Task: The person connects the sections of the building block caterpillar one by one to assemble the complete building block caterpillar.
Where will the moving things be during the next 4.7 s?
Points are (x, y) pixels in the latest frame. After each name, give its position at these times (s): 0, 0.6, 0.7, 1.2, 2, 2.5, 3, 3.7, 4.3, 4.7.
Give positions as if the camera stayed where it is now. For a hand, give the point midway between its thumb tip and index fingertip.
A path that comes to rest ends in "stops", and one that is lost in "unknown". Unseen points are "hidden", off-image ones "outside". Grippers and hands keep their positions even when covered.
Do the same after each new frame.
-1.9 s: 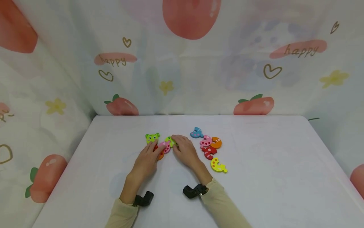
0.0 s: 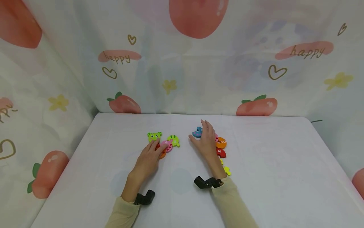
blue caterpillar block: (197, 132) (197, 132) (197, 133) (197, 131) (190, 135) (182, 144) stops
right hand: (202, 128) (201, 131) (202, 131) (202, 128) (193, 133) (184, 142) (183, 145) stops

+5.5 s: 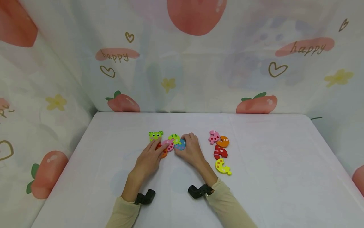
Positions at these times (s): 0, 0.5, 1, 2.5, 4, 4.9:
blue caterpillar block: (180, 145) (181, 145) (182, 145) (188, 140) stops
yellow dotted caterpillar block: (222, 167) (222, 167) (222, 167) hidden (230, 162) (199, 151)
red striped caterpillar block: (221, 153) (221, 153) (221, 153) (223, 151) (210, 160) (210, 160)
left hand: (172, 149) (173, 150) (173, 150) (188, 141) (191, 136) (190, 136)
right hand: (184, 144) (185, 144) (185, 144) (208, 158) (232, 159) (201, 150)

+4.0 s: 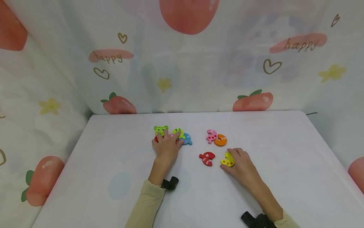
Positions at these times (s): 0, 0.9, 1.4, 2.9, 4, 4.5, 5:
yellow dotted caterpillar block: (228, 160) (196, 151) (193, 145) stops
left hand: (188, 136) (187, 135) (187, 135) (187, 135) (191, 138) (190, 139) (194, 141)
right hand: (230, 158) (198, 150) (195, 143) (197, 144) (208, 132) stops

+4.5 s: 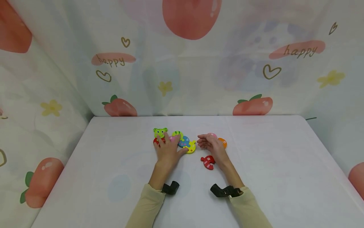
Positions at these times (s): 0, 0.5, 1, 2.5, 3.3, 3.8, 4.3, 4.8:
red striped caterpillar block: (208, 162) (208, 162) (208, 162) (209, 159) (209, 158) (210, 150) (197, 141) (195, 141)
right hand: (208, 135) (209, 136) (207, 139) (212, 156) (212, 156) (213, 149) (199, 141) (198, 141)

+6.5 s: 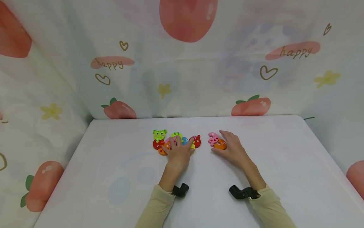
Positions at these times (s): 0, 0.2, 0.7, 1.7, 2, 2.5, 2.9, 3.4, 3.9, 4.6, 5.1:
pink dotted caterpillar block: (213, 139) (213, 139) (213, 138) (215, 136) (217, 136) (216, 135) (203, 135) (200, 135) stops
right hand: (222, 140) (220, 139) (217, 140) (220, 136) (223, 135) (221, 134) (209, 135) (206, 135) stops

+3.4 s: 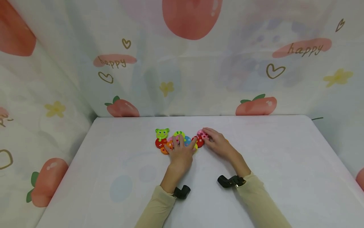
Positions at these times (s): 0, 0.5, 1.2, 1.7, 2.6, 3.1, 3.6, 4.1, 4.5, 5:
caterpillar front section with green head: (164, 140) (164, 140) (164, 140) (164, 140) (164, 140) (164, 140) (165, 139) (171, 141) stops
red striped caterpillar block: (198, 141) (198, 141) (198, 141) (198, 141) (198, 141) (198, 141) (198, 141) (204, 141) stops
pink dotted caterpillar block: (203, 135) (203, 134) (203, 135) (203, 135) (204, 135) (204, 135) (204, 135) (210, 135) (212, 137) (212, 138)
orange caterpillar tail block: hidden hidden hidden hidden (223, 144) (211, 141) (212, 141) (216, 142) (217, 144) (217, 145)
right hand: (209, 134) (210, 134) (210, 134) (210, 135) (228, 143) (214, 140) (217, 141) (222, 141) (223, 145) (223, 146)

